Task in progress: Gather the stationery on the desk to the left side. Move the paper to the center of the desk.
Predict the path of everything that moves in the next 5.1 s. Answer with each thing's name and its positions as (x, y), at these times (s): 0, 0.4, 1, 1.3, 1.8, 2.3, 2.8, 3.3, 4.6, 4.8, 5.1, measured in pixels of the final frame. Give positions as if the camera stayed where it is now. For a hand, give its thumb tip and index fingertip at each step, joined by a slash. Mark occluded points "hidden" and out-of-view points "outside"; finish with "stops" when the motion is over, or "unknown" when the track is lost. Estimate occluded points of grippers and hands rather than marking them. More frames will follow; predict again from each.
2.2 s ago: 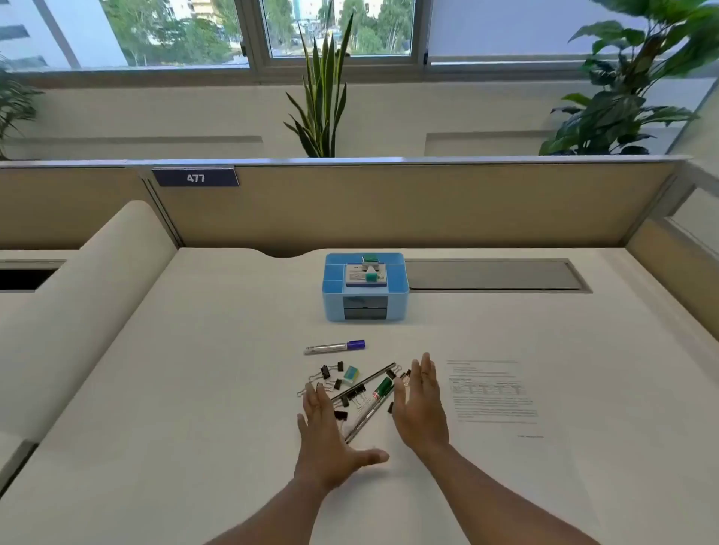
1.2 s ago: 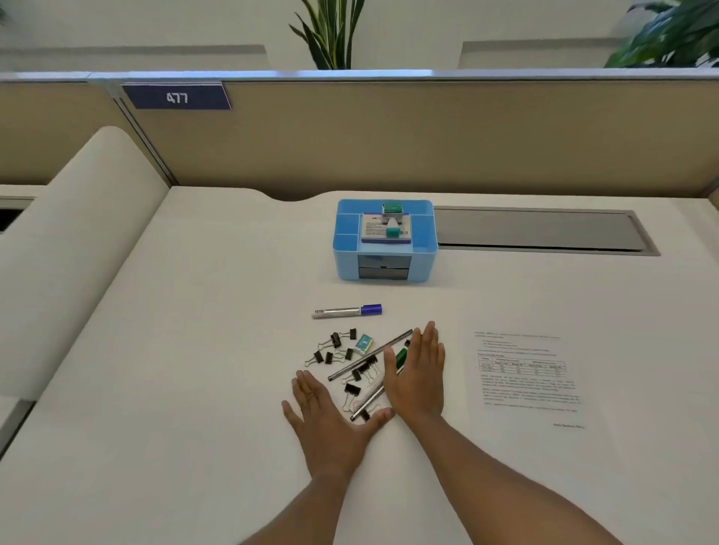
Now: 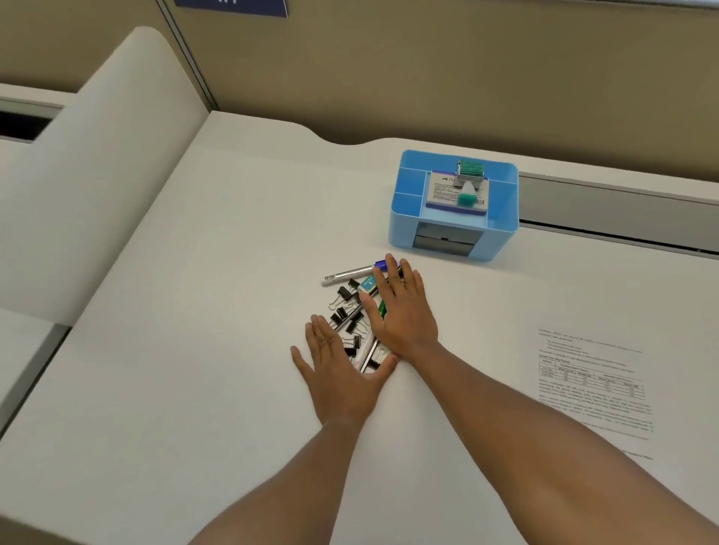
pile of pens and binder clips: (355, 312) (321, 307) (273, 307) (253, 308) (246, 304) (248, 302) stops
printed sheet of paper: (598, 405) (598, 405) (598, 405) (598, 405) (598, 405) (598, 405) (598, 405) (598, 405) (562, 397) (565, 403) (564, 406)
left hand: (393, 350)/(316, 319) (358, 347)/(281, 316) (307, 345)/(230, 317) (287, 342)/(210, 317) (275, 336)/(203, 313) (272, 333)/(203, 313) (281, 335)/(208, 308) (322, 351)/(286, 311) (521, 433)/(517, 407) (520, 438)/(514, 412) (544, 449)/(531, 445)
right hand: (366, 295)/(378, 265) (330, 294)/(344, 263) (281, 296)/(296, 263) (262, 293)/(278, 261) (255, 285)/(270, 257) (266, 284)/(281, 254) (309, 298)/(323, 270) (387, 327)/(401, 303) (607, 437)/(633, 432) (604, 445)/(628, 436) (601, 452)/(626, 440)

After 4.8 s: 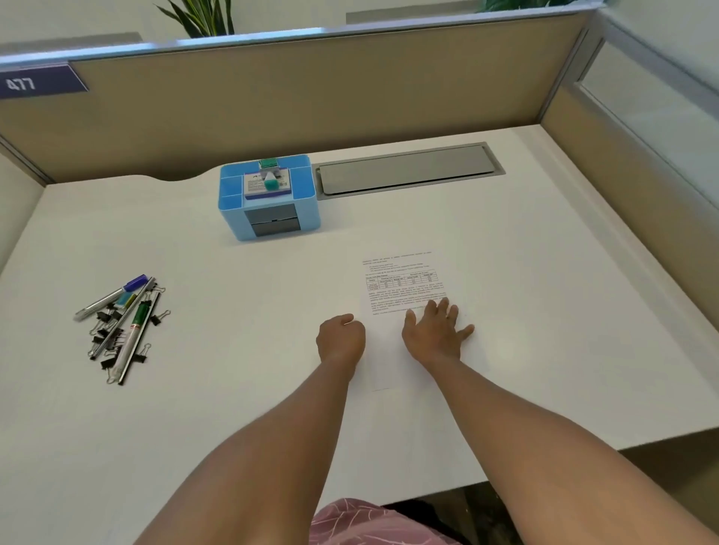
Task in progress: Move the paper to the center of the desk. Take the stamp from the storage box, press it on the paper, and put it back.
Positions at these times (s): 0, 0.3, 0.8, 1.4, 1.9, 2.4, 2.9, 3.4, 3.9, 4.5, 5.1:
printed sheet of paper: (406, 308) (404, 309) (394, 314) (382, 317) (345, 315) (309, 344) (304, 357) (299, 362) stops
left hand: (354, 330)/(354, 318) (371, 330)/(366, 333) (372, 336)/(348, 337) (352, 337)/(348, 327) (301, 345)/(303, 335) (249, 361)/(257, 360) (227, 364)/(233, 372) (220, 372)/(228, 370) (222, 373)/(229, 371) (217, 344)/(225, 339) (215, 246)/(225, 242)
right hand: (413, 313)/(433, 304) (411, 317)/(432, 307) (404, 326)/(425, 312) (411, 327)/(423, 311) (393, 319)/(406, 308) (355, 337)/(348, 332) (350, 353)/(350, 348) (351, 356)/(348, 357) (350, 357)/(352, 356) (344, 331)/(346, 325) (294, 233)/(303, 229)

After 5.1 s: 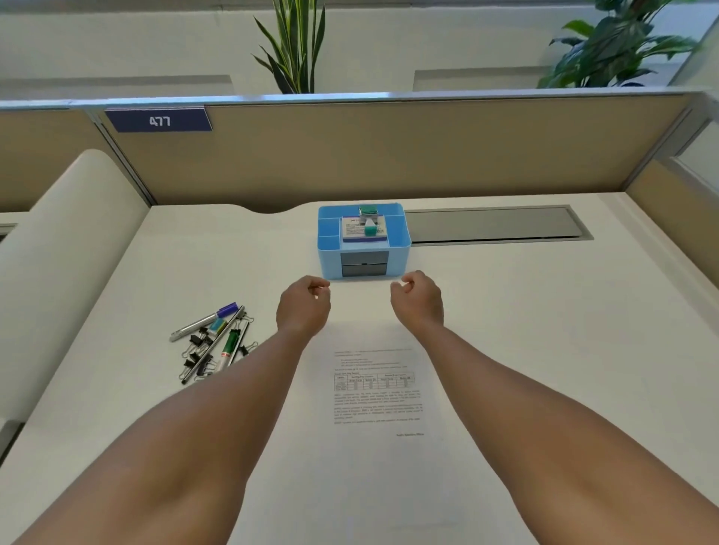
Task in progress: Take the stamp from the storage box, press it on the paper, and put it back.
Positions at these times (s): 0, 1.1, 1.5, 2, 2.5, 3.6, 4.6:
teal-handled stamp: (370, 221) (372, 217) (389, 200) (384, 205) (368, 211) stops
left hand: (320, 287)/(328, 284) (359, 240)/(351, 210) (357, 226)/(357, 214) (352, 197)/(353, 211) (346, 187)/(349, 211) (346, 187)/(350, 207) (347, 193)/(353, 211)
right hand: (398, 283)/(403, 279) (369, 213)/(380, 213) (391, 196)/(398, 201) (385, 197)/(392, 203) (362, 208)/(370, 206) stops

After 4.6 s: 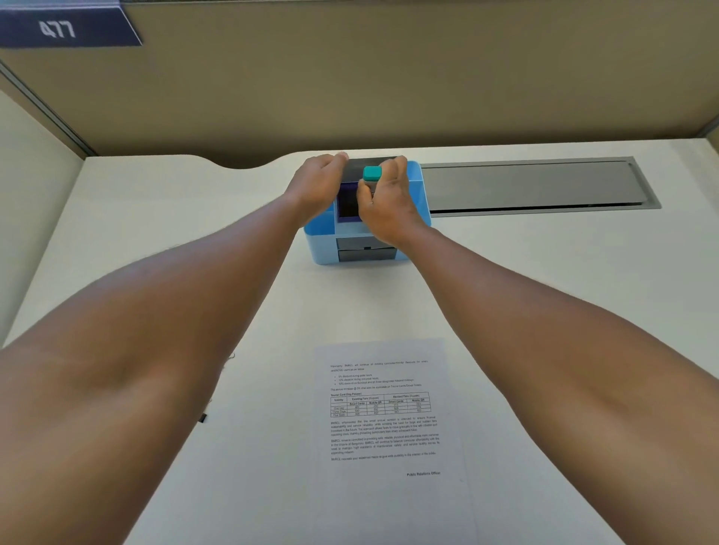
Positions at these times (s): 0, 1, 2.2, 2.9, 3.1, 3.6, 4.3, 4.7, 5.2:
teal-handled stamp: (372, 182) (434, 311) (455, 466) (436, 484) (435, 483) (434, 481) (434, 480) stops
left hand: (344, 152)/(352, 178) (341, 282)/(341, 267) (368, 519)/(345, 412) (372, 519)/(345, 411) (371, 518)/(342, 410) stops
right hand: (363, 182)/(376, 174) (422, 305)/(440, 297) (433, 470)/(458, 459) (418, 488)/(447, 476) (420, 487)/(449, 477) (417, 488)/(446, 478) (418, 487)/(447, 476) (417, 486)/(447, 475) (415, 482)/(449, 469)

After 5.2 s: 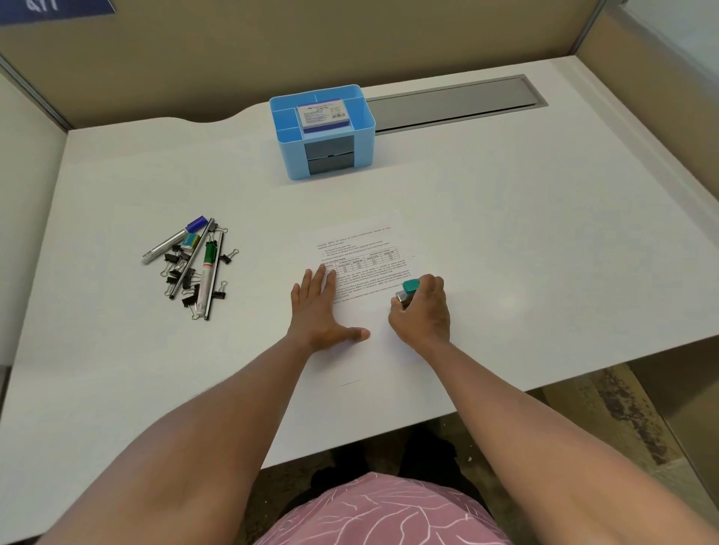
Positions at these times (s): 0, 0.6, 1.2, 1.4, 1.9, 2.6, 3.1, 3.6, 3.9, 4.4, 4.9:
teal-handled stamp: (408, 291) (421, 243) (388, 213) (378, 202) (363, 158) (335, 105) (327, 93) (334, 100) stops
left hand: (368, 331)/(328, 267) (365, 306)/(321, 257) (347, 267)/(307, 236) (342, 246)/(309, 219) (318, 180)/(294, 158) (299, 134)/(288, 117) (307, 128)/(293, 110) (309, 133)/(293, 118) stops
right hand: (395, 299)/(418, 285) (402, 245)/(422, 240) (380, 214)/(387, 209) (373, 198)/(379, 198) (362, 151)/(369, 144) (340, 104)/(346, 102) (328, 96)/(336, 94) (329, 106)/(339, 100) (328, 111)/(338, 103) (331, 113)/(342, 104) (333, 112)/(349, 101)

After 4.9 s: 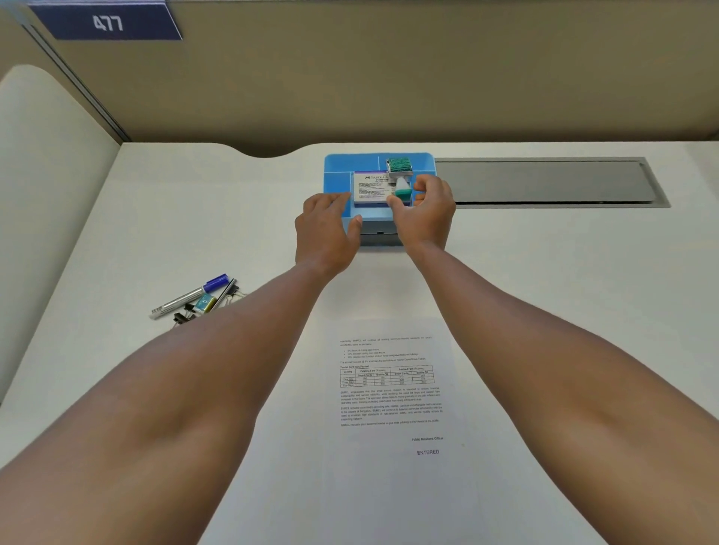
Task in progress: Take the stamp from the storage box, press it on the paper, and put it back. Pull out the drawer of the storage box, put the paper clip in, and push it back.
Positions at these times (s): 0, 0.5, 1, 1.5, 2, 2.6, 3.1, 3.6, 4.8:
translucent gray drawer: (380, 239) (380, 239) (380, 239) (380, 239) (380, 240) (376, 255) (378, 261) (388, 259) (388, 259)
left hand: (358, 214)/(344, 189) (327, 243)/(322, 222) (305, 302)/(298, 279) (307, 310)/(302, 285) (306, 310)/(302, 285) (306, 310)/(302, 284) (306, 311)/(302, 285) (277, 293)/(282, 280) (203, 315)/(197, 304)
right hand: (393, 195)/(415, 185) (377, 212)/(395, 209) (364, 262)/(367, 249) (370, 257)/(378, 239) (370, 256)/(384, 231) (379, 262)/(381, 261) (377, 275)/(379, 273) (324, 277)/(327, 273) (255, 300)/(260, 286)

